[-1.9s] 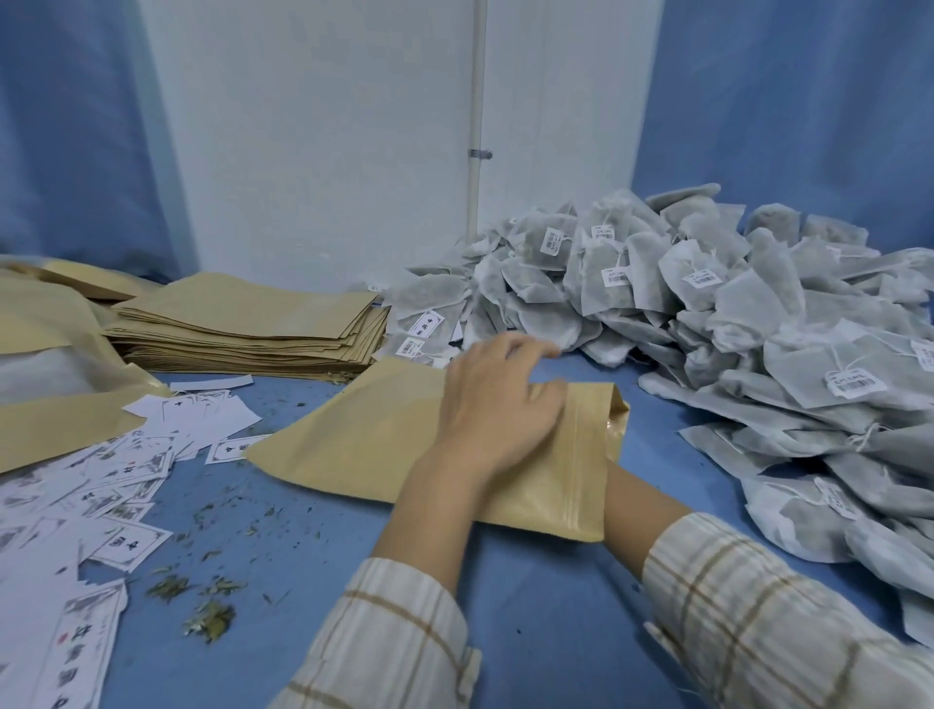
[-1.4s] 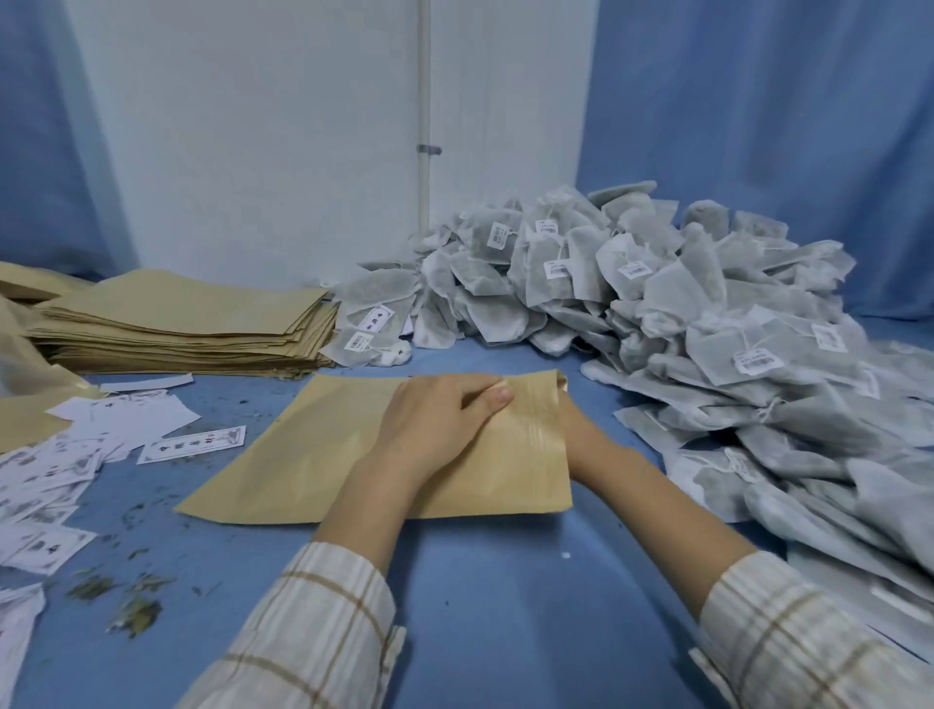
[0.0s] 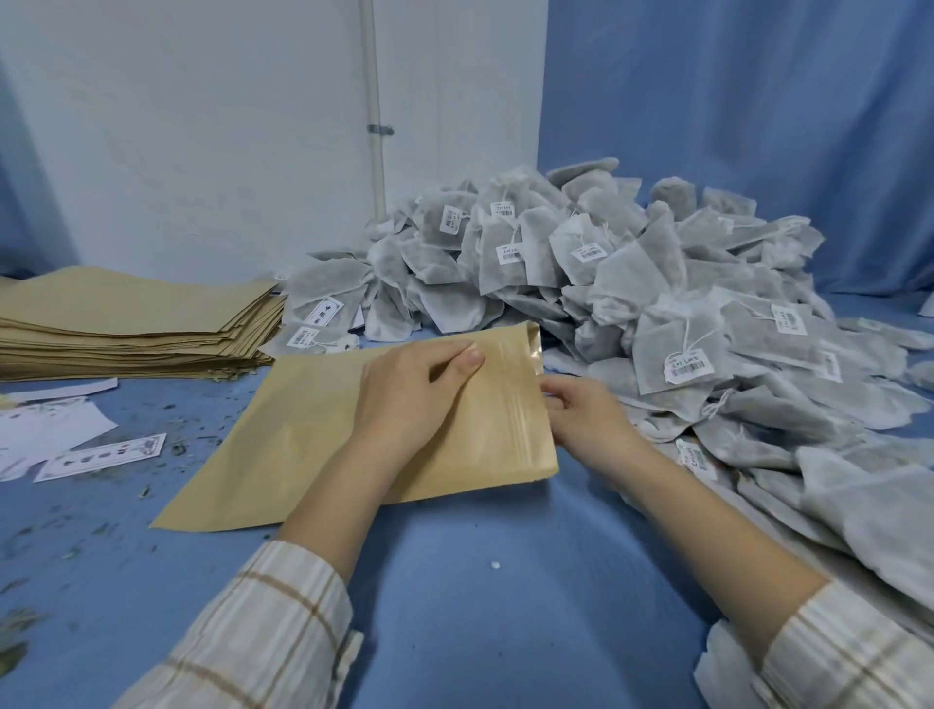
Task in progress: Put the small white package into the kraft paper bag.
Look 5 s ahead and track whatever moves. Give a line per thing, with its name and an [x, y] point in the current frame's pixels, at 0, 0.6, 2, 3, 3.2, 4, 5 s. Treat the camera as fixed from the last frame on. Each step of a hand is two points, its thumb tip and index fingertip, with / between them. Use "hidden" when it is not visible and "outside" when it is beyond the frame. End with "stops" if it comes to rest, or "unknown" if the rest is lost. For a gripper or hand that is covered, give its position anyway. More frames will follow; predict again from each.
kraft paper zip bag with window: [372, 431] [381, 463] [311, 584] [330, 631] [356, 626] [337, 582] [343, 568]
small white sachet: [715, 479] [696, 515] hidden hidden hidden hidden hidden
small white sachet: [737, 675] [737, 675] [737, 675] [618, 534] hidden hidden hidden
small white sachet: hidden hidden hidden outside outside [707, 462] hidden
small white sachet: hidden hidden hidden outside outside outside [810, 561]
left hand: [473, 346]/[482, 348] [510, 388]/[512, 385] [489, 483]/[498, 476] [528, 491]/[532, 475] [553, 492]/[555, 480] [513, 437]/[513, 432] [532, 460]/[531, 458]
right hand: [523, 410]/[504, 411] [625, 484]/[635, 459] [571, 489]/[564, 503] [611, 522]/[630, 545] [552, 541]/[569, 594] [782, 405]/[820, 374] [704, 571]/[679, 520]

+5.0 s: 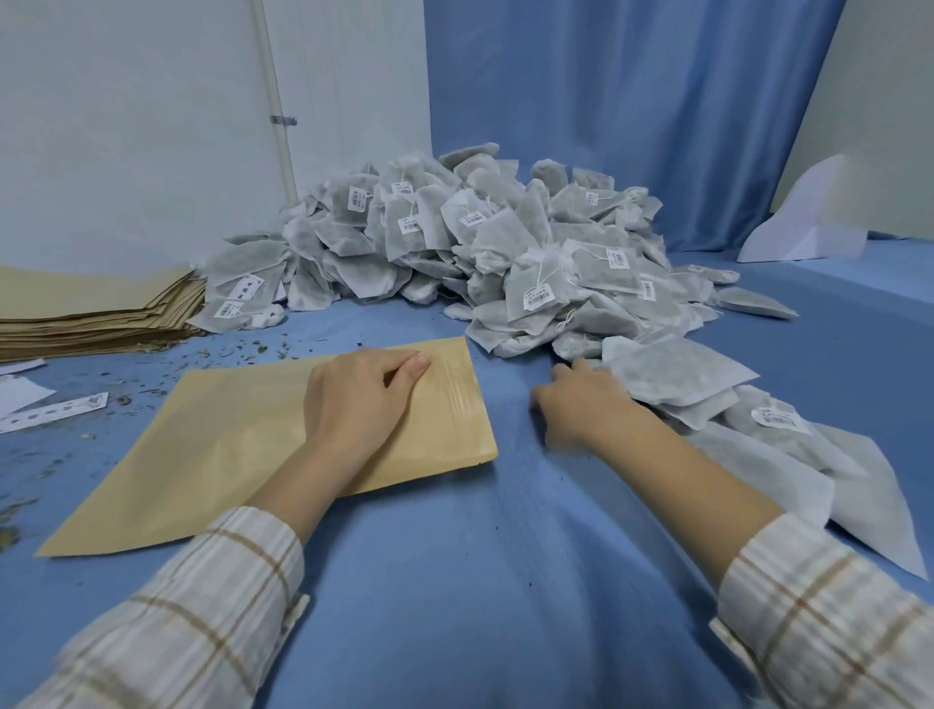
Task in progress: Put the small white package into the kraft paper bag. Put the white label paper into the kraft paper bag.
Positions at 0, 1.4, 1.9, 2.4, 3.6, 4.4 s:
kraft paper zip bag with window: [285, 439] [304, 401] [150, 350] outside outside outside
white printed paper label: [53, 412] [53, 412] hidden hidden outside hidden
left hand: [417, 348]/[421, 355] [396, 319]/[403, 320] [289, 281]/[299, 290] outside outside outside
right hand: [547, 419]/[536, 395] [430, 350]/[430, 365] unknown

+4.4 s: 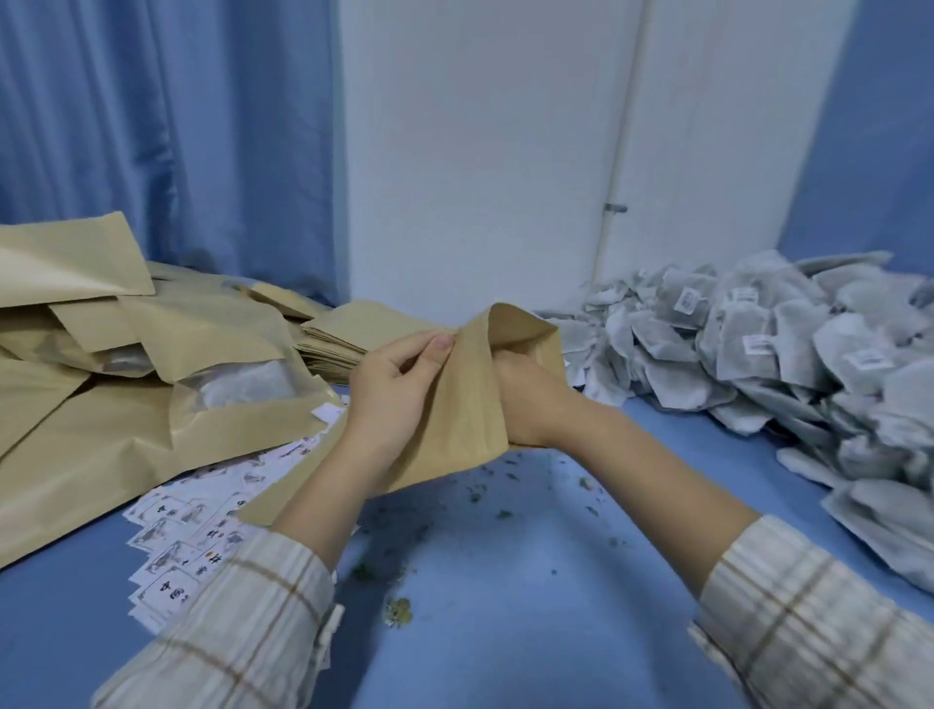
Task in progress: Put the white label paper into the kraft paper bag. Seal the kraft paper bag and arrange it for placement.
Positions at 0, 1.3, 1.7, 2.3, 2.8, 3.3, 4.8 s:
kraft paper zip bag with window: [409, 431] [578, 404] [572, 377] [587, 397] [679, 415] [651, 403] [559, 365]
left hand: [450, 333]/[466, 331] [569, 246]/[574, 247] [544, 222]/[550, 224] [545, 219]/[545, 227] [606, 182]/[591, 233] [600, 195]/[582, 251] [761, 275]/[777, 286]
right hand: [457, 405]/[461, 413] [611, 107]/[599, 197] [718, 214]/[680, 245] [716, 219]/[715, 238] [638, 155]/[677, 206] [634, 139]/[681, 206] [730, 279]/[725, 293]

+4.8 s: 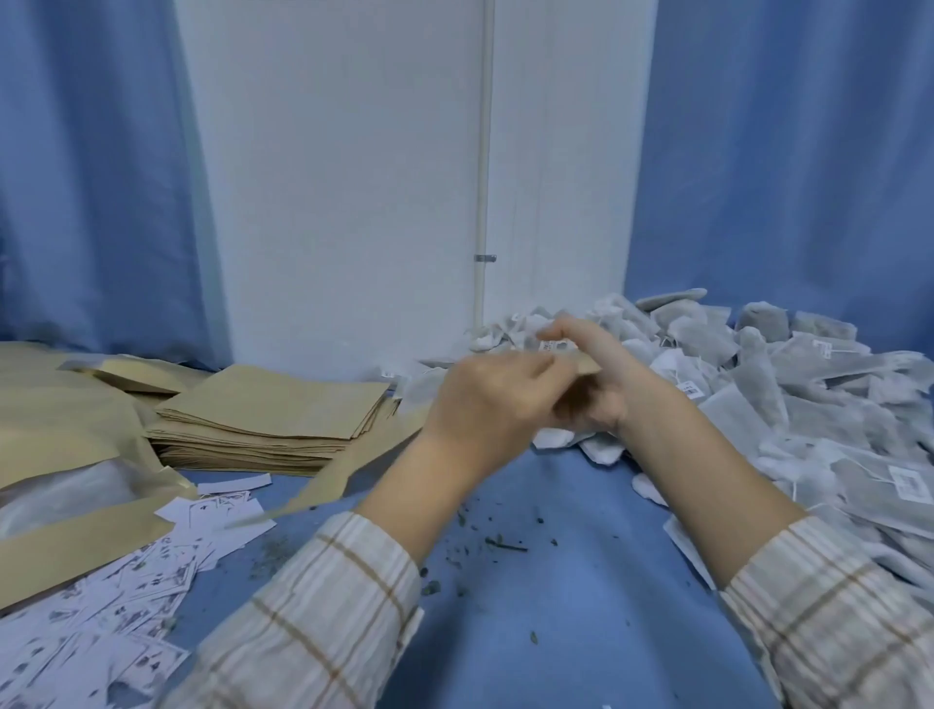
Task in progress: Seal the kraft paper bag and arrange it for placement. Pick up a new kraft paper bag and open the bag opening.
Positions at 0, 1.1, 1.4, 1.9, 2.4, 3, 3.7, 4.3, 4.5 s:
kraft paper zip bag with window: [401, 439] outside [65, 373] stops
kraft paper zip bag with window: [274, 401] [274, 401] [274, 401] [259, 397] [262, 406] [412, 493] [388, 538] [377, 557] [389, 563]
left hand: [535, 357]/[549, 366] [151, 383]/[201, 377] [247, 431]/[270, 434] [294, 440]/[304, 452] [325, 460]/[315, 431] [293, 546]/[345, 477] [512, 556]/[486, 511] [494, 528]/[492, 515] [505, 525]/[502, 535]
right hand: [533, 349]/[525, 366] [134, 315]/[176, 359] [237, 412]/[246, 413] [309, 442]/[313, 436] [369, 480]/[359, 469] [516, 433]/[473, 447] [498, 525]/[488, 526] [489, 534]/[487, 535] [491, 523]/[483, 527]

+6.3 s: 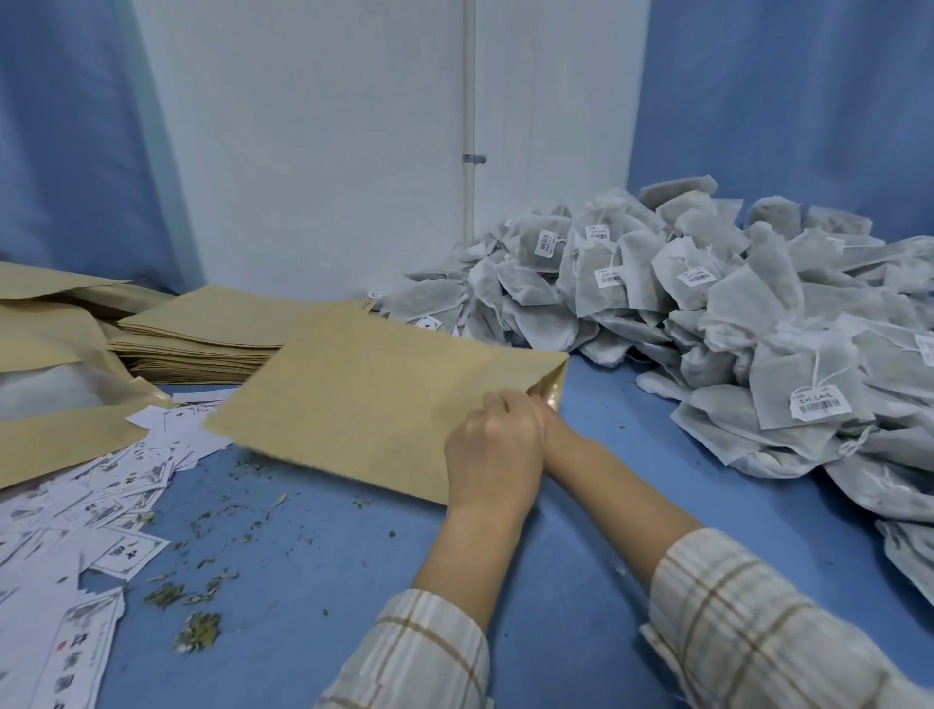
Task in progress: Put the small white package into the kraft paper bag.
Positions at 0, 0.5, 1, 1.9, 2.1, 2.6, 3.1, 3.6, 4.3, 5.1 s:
kraft paper zip bag with window: hidden hidden [426, 444] [543, 420] [533, 421] [511, 421] [501, 428] [543, 422] [492, 432] [589, 427]
small white sachet: [810, 383] [810, 383] [810, 383] [765, 386] [746, 367] [724, 409] [724, 359] hidden hidden hidden
small white sachet: hidden hidden hidden [727, 436] [727, 436] [727, 436] [727, 436] [712, 415] [693, 387] hidden

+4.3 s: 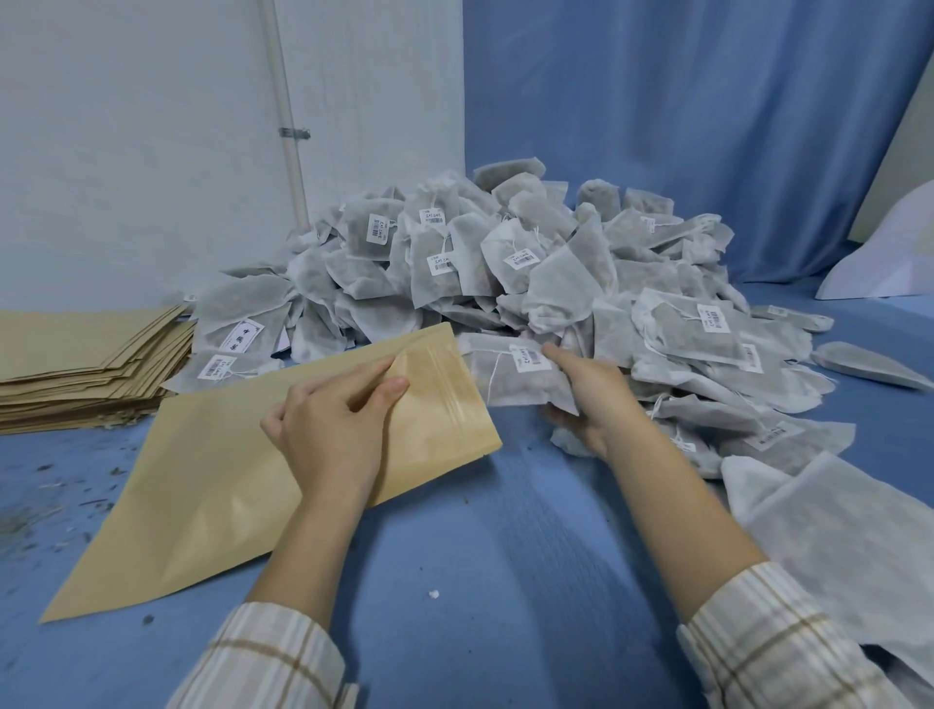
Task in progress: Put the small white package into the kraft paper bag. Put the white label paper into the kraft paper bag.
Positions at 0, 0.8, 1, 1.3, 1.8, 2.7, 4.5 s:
kraft paper zip bag with window: [285, 460] [391, 439] [329, 465] [312, 473] [320, 459] [303, 471] [197, 421]
small white sachet: [572, 441] [572, 441] [570, 432] [566, 417] [514, 365] hidden hidden
small white sachet: hidden hidden hidden hidden [644, 389] [574, 392] hidden
left hand: [398, 366]/[392, 347] [500, 385]/[487, 348] [448, 376]/[436, 353] [433, 375]/[419, 355] [436, 367]/[422, 338] [412, 371]/[413, 370] [343, 340]/[353, 324]
right hand: [537, 348]/[534, 364] [519, 365]/[527, 344] [522, 398]/[510, 402] [567, 415]/[560, 400] [515, 370]/[511, 356] [587, 401]/[580, 355] unknown

